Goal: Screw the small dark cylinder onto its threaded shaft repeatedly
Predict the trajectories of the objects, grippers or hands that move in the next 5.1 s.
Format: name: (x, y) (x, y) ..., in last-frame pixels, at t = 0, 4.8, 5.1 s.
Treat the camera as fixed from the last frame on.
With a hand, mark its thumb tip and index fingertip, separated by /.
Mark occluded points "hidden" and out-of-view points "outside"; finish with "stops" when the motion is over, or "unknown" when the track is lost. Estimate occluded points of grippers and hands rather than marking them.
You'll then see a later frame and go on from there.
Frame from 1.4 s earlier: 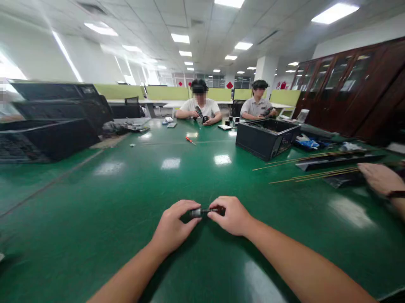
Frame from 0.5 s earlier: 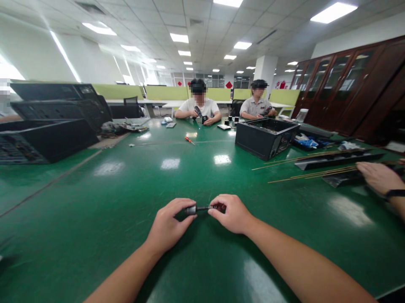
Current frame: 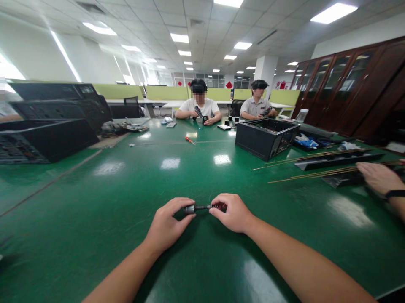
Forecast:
right hand: (211, 211)/(210, 210) (208, 237)/(197, 227) (208, 224)/(201, 205)

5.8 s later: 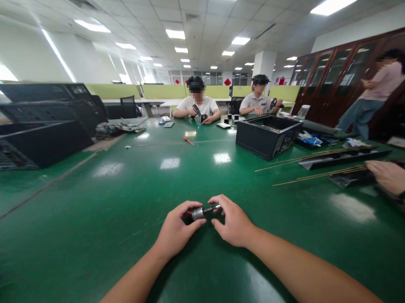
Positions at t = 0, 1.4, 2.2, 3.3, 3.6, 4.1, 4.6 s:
right hand: (215, 222)/(208, 205) (212, 218)/(208, 216) (211, 218)/(209, 217) (212, 219)/(209, 217) stops

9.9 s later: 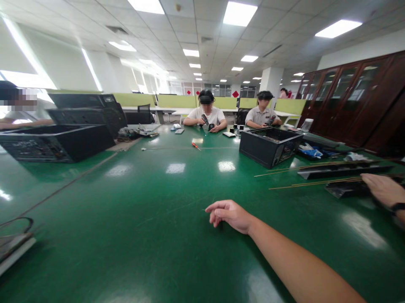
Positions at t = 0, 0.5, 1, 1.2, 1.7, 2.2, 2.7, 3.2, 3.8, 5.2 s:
metal cylinder with dark shaft: hidden hidden hidden (194, 209) (200, 219) stops
right hand: (213, 214)/(206, 213) (212, 215)/(206, 213) (212, 217)/(207, 207) (214, 221)/(209, 203) (214, 226)/(208, 210) (212, 223)/(209, 219) stops

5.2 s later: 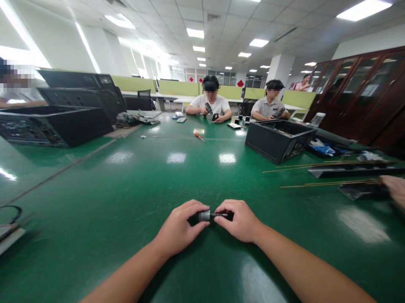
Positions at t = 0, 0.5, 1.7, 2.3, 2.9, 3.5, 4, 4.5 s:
metal cylinder with dark shaft: (204, 216) (204, 215) (203, 214) (202, 213) (201, 212) (200, 211) (199, 209) (192, 196)
small coil spring: (220, 215) (220, 214) (221, 212) (222, 211) (223, 211) (224, 210) (225, 208) (227, 200)
left hand: (207, 221)/(211, 212) (206, 220)/(210, 211) (205, 220)/(209, 211) (203, 219)/(207, 209) (203, 217)/(207, 208) (201, 215)/(205, 206) (200, 215)/(204, 204) (196, 202)/(195, 194)
right hand: (216, 219)/(215, 218) (217, 219)/(215, 217) (217, 217)/(216, 216) (218, 216)/(217, 215) (218, 215)/(217, 214) (220, 213)/(219, 213) (221, 212)/(219, 212) (225, 202)/(225, 203)

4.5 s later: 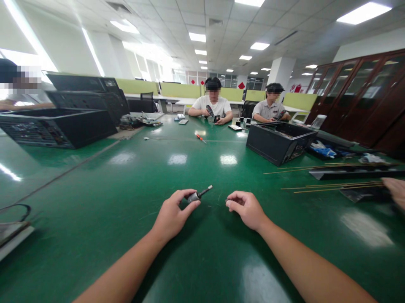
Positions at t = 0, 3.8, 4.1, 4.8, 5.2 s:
right hand: (226, 203)/(226, 204) (216, 238)/(208, 221) (218, 233)/(210, 213) (221, 214)/(215, 199) (213, 208)/(211, 205)

